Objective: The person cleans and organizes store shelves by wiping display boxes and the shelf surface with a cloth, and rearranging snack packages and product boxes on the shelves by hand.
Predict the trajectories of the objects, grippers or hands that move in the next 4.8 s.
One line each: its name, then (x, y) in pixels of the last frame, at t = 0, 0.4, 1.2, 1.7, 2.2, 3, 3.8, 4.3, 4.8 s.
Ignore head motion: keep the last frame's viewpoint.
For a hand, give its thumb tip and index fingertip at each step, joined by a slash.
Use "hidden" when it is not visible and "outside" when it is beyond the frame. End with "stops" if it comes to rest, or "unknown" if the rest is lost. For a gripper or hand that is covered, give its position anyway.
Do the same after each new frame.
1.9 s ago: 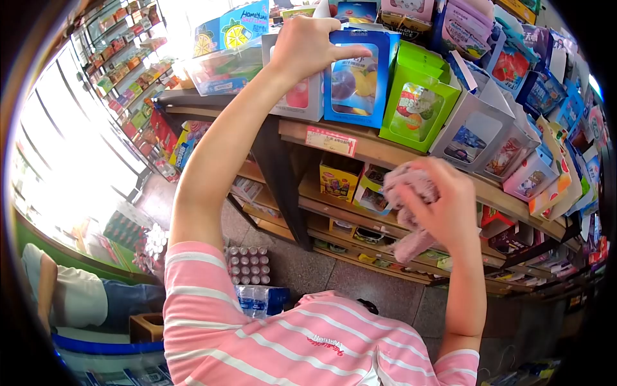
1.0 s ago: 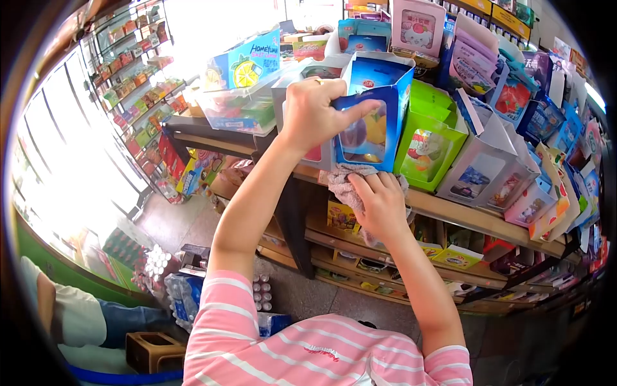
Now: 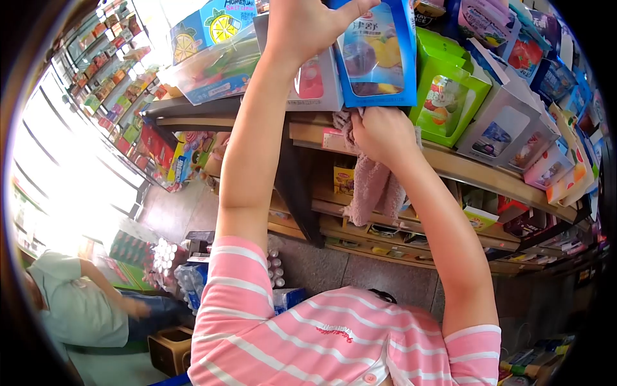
pink cleaning cloth: (372, 174) (369, 172) (398, 201) (458, 192) (476, 204) (538, 202) (544, 228) (536, 210) (540, 220)
blue windowed display box: (376, 53) (376, 52) (382, 76) (381, 77) (375, 76) (384, 75) stops
pink and white display box of blue packets: (548, 166) (548, 166) (548, 166) (548, 166) (548, 166) (548, 166) (548, 141) (542, 123) (555, 133)
left hand: (373, 2)/outside (366, 1)/outside (391, 48)/(352, 38) (384, 55)/(353, 41) (408, 36)/(380, 13) (383, 35)/outside (548, 163)/(544, 146) (538, 166)/(537, 154) (554, 177)/(552, 160)
right hand: (352, 112)/(363, 112) (336, 107)/(348, 106) (391, 214)/(386, 199) (457, 200)/(462, 166) (474, 214)/(483, 181) (535, 217)/(544, 192) (544, 225)/(546, 204) (535, 221)/(536, 198) (539, 222)/(541, 201)

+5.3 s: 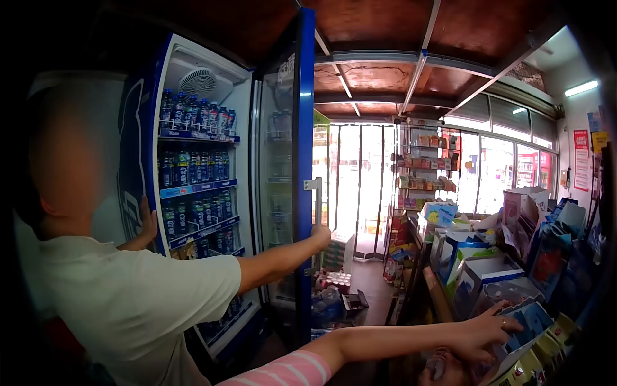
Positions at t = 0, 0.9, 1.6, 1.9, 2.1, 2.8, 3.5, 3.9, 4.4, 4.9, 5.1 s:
pink cleaning cloth: (436, 367) (426, 375) outside outside outside outside outside (402, 371) outside outside outside
pink and white display box of blue packets: (516, 333) (494, 347) (476, 355) (460, 363) (452, 361) outside (380, 383) outside outside outside outside
left hand: (479, 362)/(493, 347) (494, 353)/(513, 335) (440, 370)/(444, 359) (431, 381)/(453, 346) (421, 353)/(443, 324) (369, 372)/(397, 374) (360, 378)/(371, 376) (372, 385)/(374, 379) outside/(391, 381) outside/(402, 385) outside/(398, 379)
right hand: (431, 368)/(446, 354) (428, 375)/(441, 358) outside outside outside outside outside (405, 380)/(418, 364) outside/(411, 381) outside/(430, 374) (426, 378)/(442, 369)

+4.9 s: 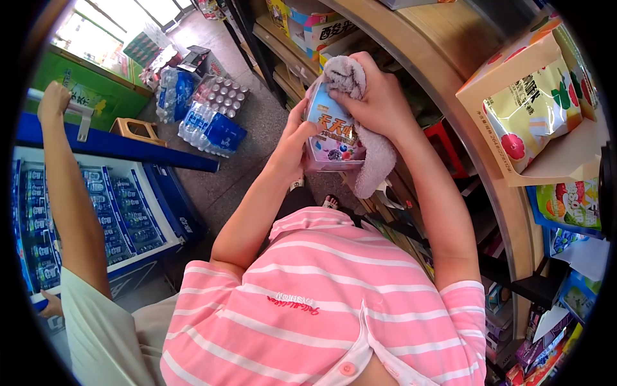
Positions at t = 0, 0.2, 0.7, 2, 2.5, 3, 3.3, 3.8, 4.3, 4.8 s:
pink cleaning cloth: (362, 111) (367, 98) (338, 92) (344, 51) (359, 86) (337, 47) (326, 78) outside (447, 77) (395, 92)
pink and white display box of blue packets: (335, 127) (330, 117) (329, 122) (321, 70) (305, 55) (281, 61) (287, 42) (274, 55) (255, 57) (241, 36)
left hand: (316, 127)/(313, 101) (307, 124)/(300, 96) (306, 128)/(297, 100) (300, 73)/(312, 41) (264, 55)/(289, 43) (257, 51)/(288, 53) (244, 37)/(276, 38) (226, 32)/(264, 40) (201, 33)/(250, 36) (183, 11)/(248, 9)
right hand: (336, 96)/(344, 66) (343, 74)/(356, 50) (354, 128)/(334, 108) (353, 63)/(353, 39) (372, 62)/(382, 61) (311, 63)/(333, 47) (315, 94)/(332, 68) outside (463, 15)/(465, 15) (409, 68)/(411, 33)

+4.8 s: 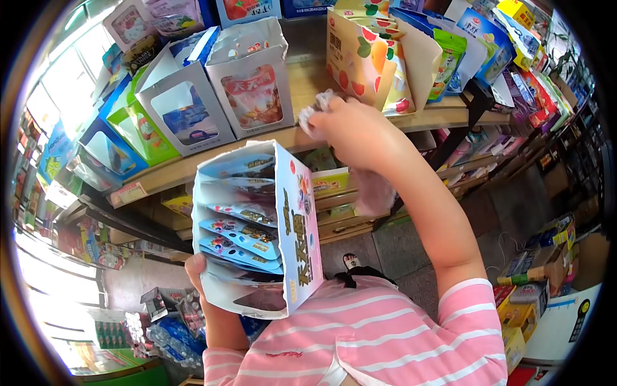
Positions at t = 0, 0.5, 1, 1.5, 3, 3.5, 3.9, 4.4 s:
pink cleaning cloth: (352, 159) (405, 196) (464, 136) (443, 137) (466, 129) (460, 137) (456, 139) (455, 144)
pink and white display box of blue packets: (255, 230) (293, 186) (302, 124) (289, 100) (302, 71) (294, 90) stops
yellow snack packet: (397, 89) (397, 89) (397, 89) (397, 89) (397, 89) (397, 89) (397, 89) (397, 65)
left hand: (193, 257)/(223, 214) (240, 215)/(268, 175) (301, 128)/(314, 103) (294, 76)/(309, 82) (338, 70)/(326, 54) (387, 49)/(382, 24) (381, 32)/(370, 27) (369, 31)/(353, 29)
right hand: (343, 143)/(319, 127) (409, 219)/(395, 144) (447, 106)/(458, 84) (430, 93)/(434, 99) (453, 116)/(459, 98) (456, 129)/(459, 109) (455, 134)/(455, 111) (452, 138)/(450, 118)

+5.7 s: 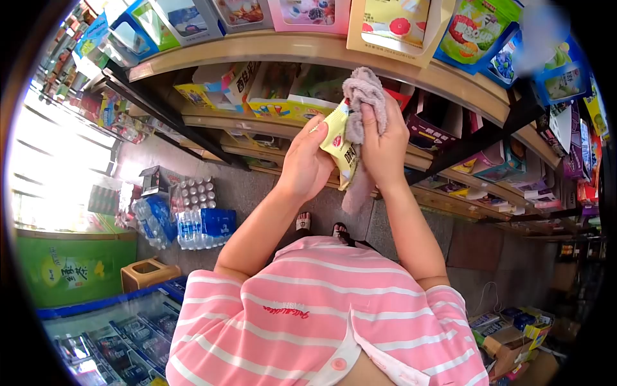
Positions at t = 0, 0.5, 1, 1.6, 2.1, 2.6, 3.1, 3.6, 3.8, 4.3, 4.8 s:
pink cleaning cloth: (362, 121) (388, 156) (389, 153) (366, 127) (393, 152) (380, 149) (527, 39) (452, 14) (450, 23) (435, 15) (435, 33)
yellow snack packet: (339, 143) (348, 145) (340, 137) (339, 135) (363, 140) (325, 122) (283, 58) (409, 101) hidden hidden hidden
left hand: (318, 123)/(337, 114) (321, 112)/(343, 112) (320, 122)/(342, 124) (338, 128)/(354, 123) (352, 118)/(348, 117) (317, 102)/(324, 107) (250, 25)/(261, 14) (391, 77)/(392, 56) (402, 72)/(395, 57) (398, 78)/(392, 71) (398, 77)/(389, 73)
right hand: (361, 107)/(369, 91) (368, 157)/(375, 127) (372, 141)/(378, 129) (357, 143)/(376, 114) (413, 125)/(381, 112) (376, 162)/(375, 130) unknown

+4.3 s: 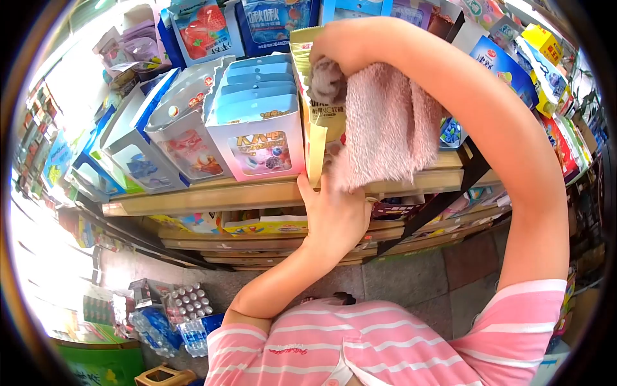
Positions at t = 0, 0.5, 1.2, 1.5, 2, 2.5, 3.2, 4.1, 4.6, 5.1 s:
pink cleaning cloth: (381, 121) (385, 151) (400, 91) (384, 109) (405, 76) (388, 102) (483, 123) (397, 209) (377, 218) (445, 205)
yellow snack packet: hidden hidden hidden hidden hidden (337, 245) (307, 15) (347, 106) (352, 135) (353, 132)
stack of yellow snack packets: (323, 92) (329, 71) (329, 71) (333, 106) (332, 84) (337, 110) (341, 105) (341, 105) (348, 66) (356, 60)
left hand: (359, 200)/(352, 194) (359, 201)/(350, 198) (354, 200)/(343, 194) (356, 197)/(345, 196) (358, 203)/(345, 200) (297, 227)/(298, 227) outside (318, 93)/(311, 75) (348, 61)/(320, 55) (330, 83)/(321, 78)
right hand: (346, 71)/(318, 66) (369, 143)/(346, 133) (334, 8)/(332, 2) (323, 66)/(296, 37) outside (349, 63)/(338, 58) outside (392, 186)/(388, 151) (381, 203)/(374, 166) (445, 186)/(453, 160)

